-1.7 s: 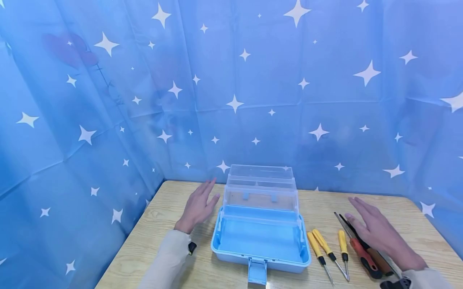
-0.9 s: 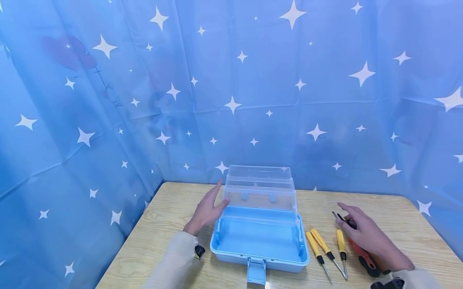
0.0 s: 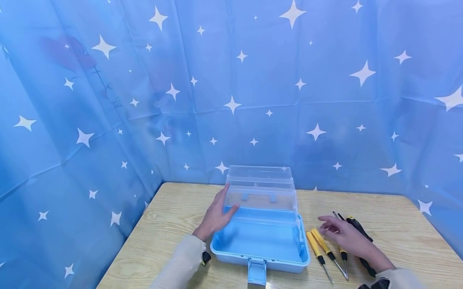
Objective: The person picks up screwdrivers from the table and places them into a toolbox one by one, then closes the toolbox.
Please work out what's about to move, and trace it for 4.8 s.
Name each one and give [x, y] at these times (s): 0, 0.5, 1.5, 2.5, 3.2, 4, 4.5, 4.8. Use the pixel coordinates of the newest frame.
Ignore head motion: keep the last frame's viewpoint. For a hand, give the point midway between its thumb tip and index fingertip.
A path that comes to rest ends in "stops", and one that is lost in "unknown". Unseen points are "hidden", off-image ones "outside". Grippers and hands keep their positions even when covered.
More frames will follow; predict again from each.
yellow-handled screwdriver: [326, 250] [326, 249] [328, 249] [330, 245] [325, 229] [312, 196] [300, 183] [296, 181]
right hand: [325, 226] [320, 230] [322, 231] [326, 225] [322, 209] [312, 191] [303, 181] [299, 179]

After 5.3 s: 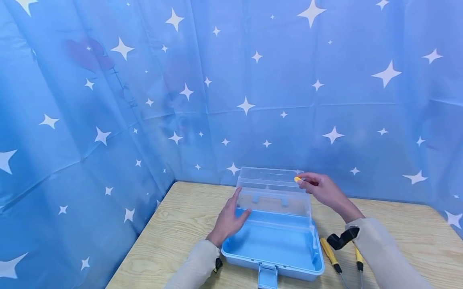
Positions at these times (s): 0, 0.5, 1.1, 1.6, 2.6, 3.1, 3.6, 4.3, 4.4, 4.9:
yellow-handled screwdriver: [300, 181] [290, 179] [282, 178] [275, 180] [266, 187] [267, 188] stops
right hand: [303, 180] [294, 180] [285, 179] [277, 180] [269, 188] stops

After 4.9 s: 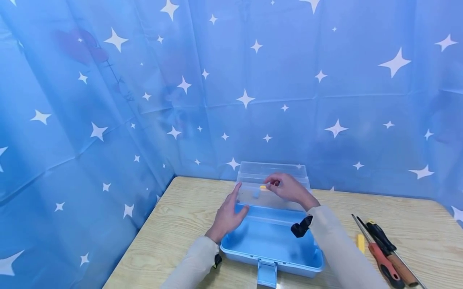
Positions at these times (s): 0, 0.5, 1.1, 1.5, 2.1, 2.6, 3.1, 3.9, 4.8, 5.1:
yellow-handled screwdriver: [265, 188] [279, 190] stops
right hand: [271, 186] [275, 182] [287, 180] [302, 180] [318, 194] [326, 212] [329, 223] [330, 231] [327, 238] [327, 239]

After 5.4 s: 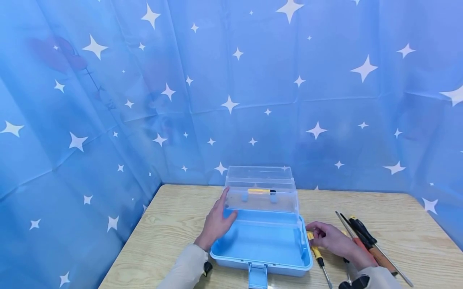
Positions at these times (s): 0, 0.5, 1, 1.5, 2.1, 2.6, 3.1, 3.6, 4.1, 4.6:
yellow-handled screwdriver: [318, 254] [321, 252] [321, 250] [320, 248] [319, 243] [319, 240] [319, 232] [323, 225] [320, 215] [317, 208]
right hand: [313, 237] [314, 235] [315, 233] [315, 229] [317, 226] [317, 222] [317, 213] [322, 206] [319, 200] [315, 194]

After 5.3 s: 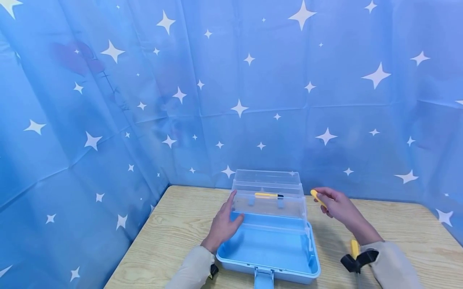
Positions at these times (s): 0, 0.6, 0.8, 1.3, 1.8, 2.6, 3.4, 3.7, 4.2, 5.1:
yellow-handled screwdriver: [322, 203] [315, 198] [312, 196] [298, 186] [288, 181] [273, 181] [265, 181] [263, 181] [260, 185] [260, 187]
right hand: [320, 191] [313, 186] [310, 185] [301, 181] [291, 179] [277, 179] [269, 181] [267, 181] [265, 185] [265, 187]

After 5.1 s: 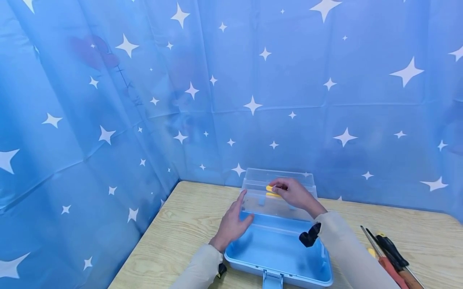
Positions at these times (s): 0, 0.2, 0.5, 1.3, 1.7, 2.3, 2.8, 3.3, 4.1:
right hand: [277, 189] [276, 189] [276, 189] [277, 190] [278, 191] [279, 189] [282, 189] [289, 187] [313, 193]

